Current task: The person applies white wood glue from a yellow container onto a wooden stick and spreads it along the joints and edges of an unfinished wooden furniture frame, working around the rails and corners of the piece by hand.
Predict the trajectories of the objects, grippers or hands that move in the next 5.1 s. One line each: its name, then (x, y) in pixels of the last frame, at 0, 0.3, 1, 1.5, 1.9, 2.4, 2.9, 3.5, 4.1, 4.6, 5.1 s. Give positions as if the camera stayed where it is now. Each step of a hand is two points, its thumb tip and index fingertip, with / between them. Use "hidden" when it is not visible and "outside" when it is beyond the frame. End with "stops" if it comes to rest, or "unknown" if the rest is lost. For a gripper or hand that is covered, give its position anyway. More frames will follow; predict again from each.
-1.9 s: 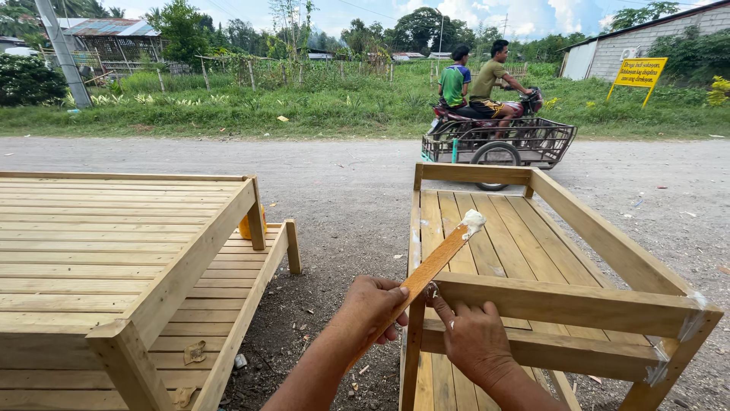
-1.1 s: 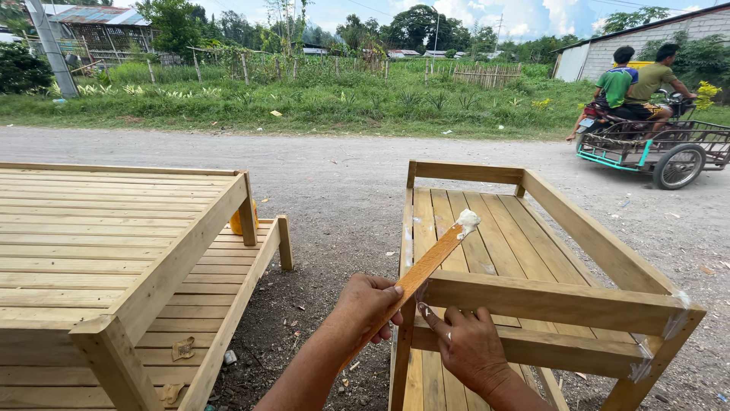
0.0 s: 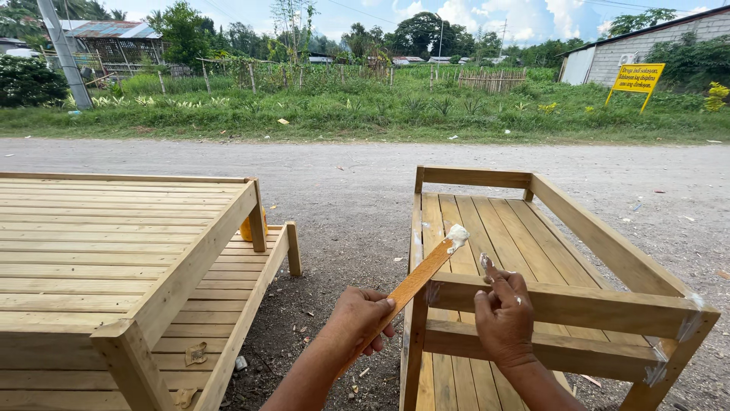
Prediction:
flat wooden stick with white glue on its tip: (405, 292) (400, 299) (393, 298) (400, 297) (403, 293) (403, 290) (406, 290) (401, 295) (397, 298) (394, 302) (395, 305)
left hand: (389, 301)/(391, 305) (384, 310)/(385, 311) (378, 309)/(381, 310) (383, 307)/(385, 309) (387, 303)/(388, 305) (388, 300)/(390, 304) (390, 302)/(392, 303) (386, 308)/(388, 309) (382, 305)/(385, 308) (379, 308)/(383, 310) (380, 314)/(383, 316)
right hand: (479, 294)/(480, 264) (469, 286)/(467, 253) (451, 330)/(437, 308) (455, 329)/(437, 308) (454, 334)/(438, 311) (450, 326)/(433, 307) (458, 317)/(432, 293) (455, 335)/(437, 310) (451, 336)/(440, 312) (447, 333)/(443, 317) (441, 336)/(436, 322)

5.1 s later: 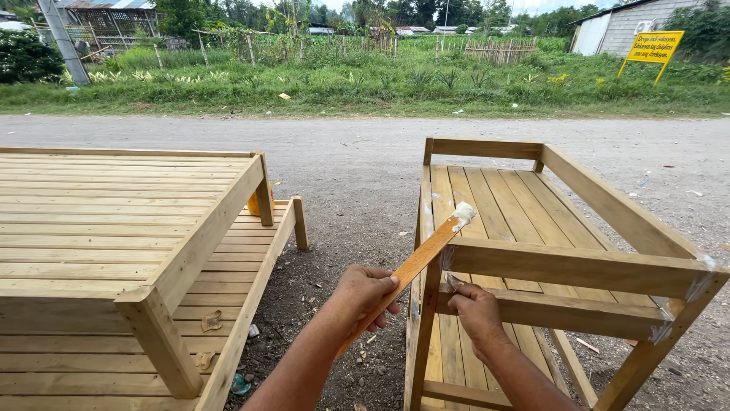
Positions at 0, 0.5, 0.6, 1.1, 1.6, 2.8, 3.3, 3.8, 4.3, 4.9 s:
flat wooden stick with white glue on its tip: (407, 271) (409, 273) (409, 274) (411, 274) (414, 269) (510, 275) (520, 275) (548, 291) (542, 298) (524, 296)
left hand: (393, 279)/(395, 281) (393, 282)/(395, 285) (394, 281)/(398, 286) (395, 282)/(397, 286) (399, 276)/(400, 279) (497, 280)/(497, 283) (506, 279)/(504, 283) (532, 296)/(528, 297) (527, 302)/(522, 305) (513, 301)/(506, 301)
right hand: (450, 301)/(445, 289) (433, 306)/(433, 287) (443, 313)/(440, 289) (458, 317)/(440, 284) (475, 294)/(450, 261) (589, 360)/(627, 320) (584, 353)/(652, 329) (573, 339)/(642, 331) (571, 361)/(628, 349) (585, 365)/(643, 347)

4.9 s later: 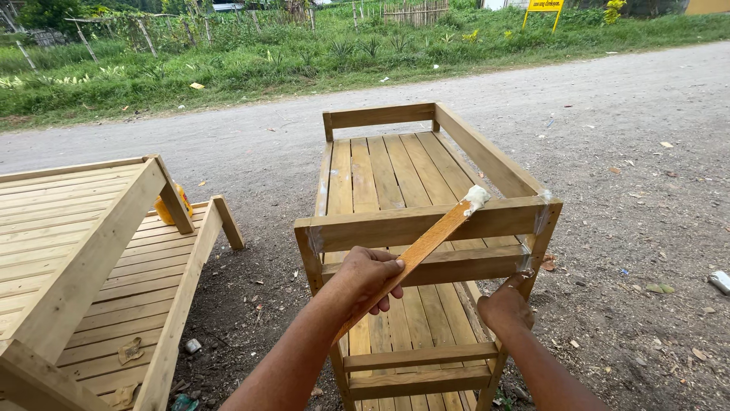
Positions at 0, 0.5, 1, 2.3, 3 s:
flat wooden stick with white glue on its tip: (413, 255) (372, 269) (339, 279) (314, 270) (312, 261)
left hand: (400, 262)/(400, 263) (359, 273)/(362, 277) (322, 283)/(330, 287) (295, 277)/(302, 278) (293, 267)/(301, 268)
right hand: (486, 302)/(530, 275) (458, 277)/(459, 258) (416, 263)/(413, 231) (364, 292)/(350, 269) (365, 282)/(350, 266)

